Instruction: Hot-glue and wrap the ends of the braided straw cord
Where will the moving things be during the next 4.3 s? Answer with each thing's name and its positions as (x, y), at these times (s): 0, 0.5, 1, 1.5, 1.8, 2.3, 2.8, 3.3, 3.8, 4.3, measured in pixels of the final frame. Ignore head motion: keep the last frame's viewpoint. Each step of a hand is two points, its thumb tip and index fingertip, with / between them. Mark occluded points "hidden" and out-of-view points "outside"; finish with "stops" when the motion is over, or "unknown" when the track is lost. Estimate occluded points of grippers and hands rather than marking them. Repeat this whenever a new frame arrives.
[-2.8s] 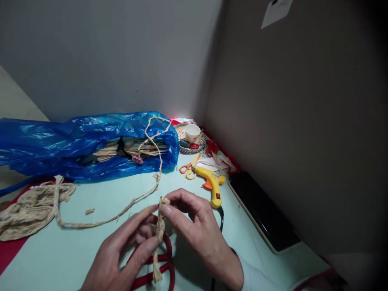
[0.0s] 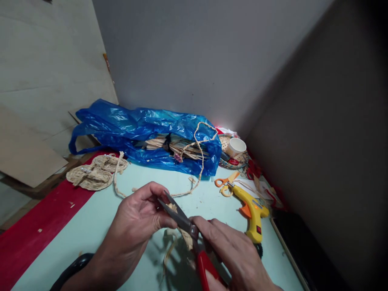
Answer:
short braided straw piece: (184, 231) (184, 233) (179, 217) (166, 221) (171, 228) (156, 207) (139, 216) (160, 256) (134, 216) (133, 216)
red-handled scissors: (198, 242) (198, 243) (223, 229) (210, 218) (209, 221) (212, 226) stops
left hand: (183, 213)/(169, 200) (185, 215)/(171, 202) (178, 201)/(170, 196) (170, 189)/(165, 185) (176, 195)/(172, 192) (156, 179)/(152, 179) (164, 186)/(157, 178) (183, 223)/(183, 223) (145, 180)/(155, 187) (144, 174)/(156, 190)
right hand: (204, 252)/(193, 219) (204, 259)/(195, 219) (215, 231)/(211, 203) (219, 228)/(209, 219) (216, 218)/(209, 225) (202, 222)/(199, 245) (197, 228)/(212, 249) (167, 182)/(174, 193) (116, 164)/(122, 160) (122, 165)/(126, 163)

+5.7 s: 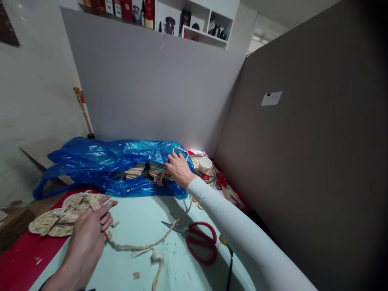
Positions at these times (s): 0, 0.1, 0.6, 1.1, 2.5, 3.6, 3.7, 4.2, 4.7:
short braided straw piece: (100, 216) (104, 215) (118, 216) (43, 210) (137, 223) (141, 243) (144, 244) (151, 252) (159, 239)
long braided straw cord: (176, 224) (174, 221) (189, 221) (125, 277) (201, 220) (207, 225) (211, 228) (216, 230) (219, 232)
left hand: (110, 194)/(112, 194) (114, 195)/(115, 195) (127, 197)/(130, 194) (57, 187)/(67, 186) (153, 220)/(150, 221) (147, 216)/(159, 216) (152, 219)/(163, 218) (169, 230)/(174, 234) (165, 239)/(173, 229)
right hand: (163, 169)/(163, 162) (164, 166)/(163, 158) (168, 157)/(171, 150) (137, 203)/(141, 195) (160, 236)/(165, 263) (158, 255)/(149, 269) (159, 266)/(143, 274) (156, 275)/(148, 287) (161, 265)/(153, 262)

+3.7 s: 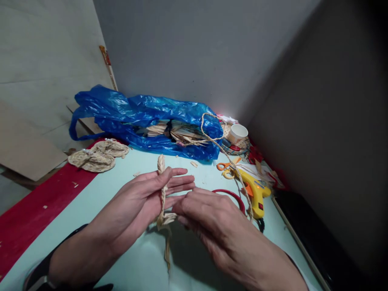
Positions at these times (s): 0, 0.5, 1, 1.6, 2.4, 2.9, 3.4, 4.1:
short braided straw piece: (163, 192) (171, 201) (181, 192) (161, 168) (156, 170) (152, 174) (149, 178) (147, 195)
long braided straw cord: (247, 196) (250, 201) (258, 204) (249, 201) (248, 203) (252, 199) (245, 196) (239, 199)
left hand: (173, 170)/(186, 172) (193, 184)/(200, 191) (188, 193)/(199, 185) (170, 171)/(175, 164) (174, 177)/(172, 169) (169, 180)/(172, 160) (169, 184)/(164, 188) (168, 194)/(167, 208)
right hand: (179, 217)/(162, 220) (176, 224)/(167, 233) (181, 216)/(172, 212) (191, 203)/(183, 214) (181, 207)/(173, 208) (180, 203)/(186, 217) (183, 189)/(187, 217) (172, 214)/(173, 227)

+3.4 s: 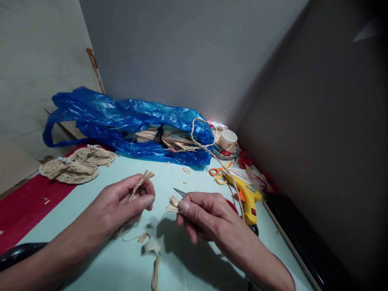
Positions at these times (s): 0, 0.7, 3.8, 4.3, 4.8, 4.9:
short braided straw piece: (137, 189) (135, 210) hidden (118, 198) (117, 204) (118, 205)
long braided straw cord: (241, 205) (234, 208) hidden (251, 206) (256, 210) (257, 211)
left hand: (160, 195)/(155, 200) (159, 207)/(157, 224) unknown
right hand: (176, 200)/(180, 233) (163, 230)/(165, 245) (250, 204)/(252, 201) (245, 211)/(250, 209) (244, 205)/(251, 202) (242, 202)/(249, 197)

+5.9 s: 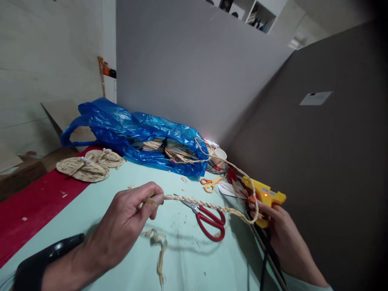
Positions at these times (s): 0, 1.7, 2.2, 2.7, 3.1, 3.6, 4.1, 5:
short braided straw piece: (147, 203) (138, 196) (138, 200) (138, 199) (143, 201) (140, 199) (137, 187) (146, 188)
long braided straw cord: (255, 214) (212, 188) (213, 190) (214, 190) (214, 191) (215, 191) (212, 180) (212, 190)
yellow hot glue gun: (264, 196) hidden hidden (219, 216) (219, 220) (222, 217) (222, 201) (183, 227)
left hand: (161, 193)/(155, 212) (162, 184)/(155, 207) (161, 186)/(162, 197) (162, 186)/(160, 205) (160, 188)/(161, 204) (156, 187)/(157, 202) (157, 182)/(153, 198) (163, 191)/(156, 206)

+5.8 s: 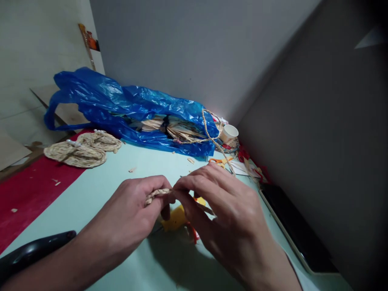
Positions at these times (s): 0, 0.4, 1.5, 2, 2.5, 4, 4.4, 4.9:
short braided straw piece: (155, 195) (157, 195) (158, 195) (161, 190) (153, 209) (161, 213) (184, 214) (182, 229)
long braided straw cord: (232, 168) (235, 177) (224, 165) (228, 170) (231, 172) (239, 174) (244, 181) (245, 182)
left hand: (169, 195)/(168, 210) (173, 195)/(173, 211) (177, 197)/(170, 216) (178, 190)/(176, 204) (178, 189)/(170, 205) (185, 196)/(184, 200) (188, 194)/(189, 199) (195, 198)/(192, 203)
right hand: (177, 190)/(174, 195) (185, 191)/(180, 201) (187, 205)/(177, 196) (191, 207)/(178, 196) (188, 208)/(179, 194) (196, 191)/(192, 195) (196, 194)/(192, 199) (191, 195)/(188, 200)

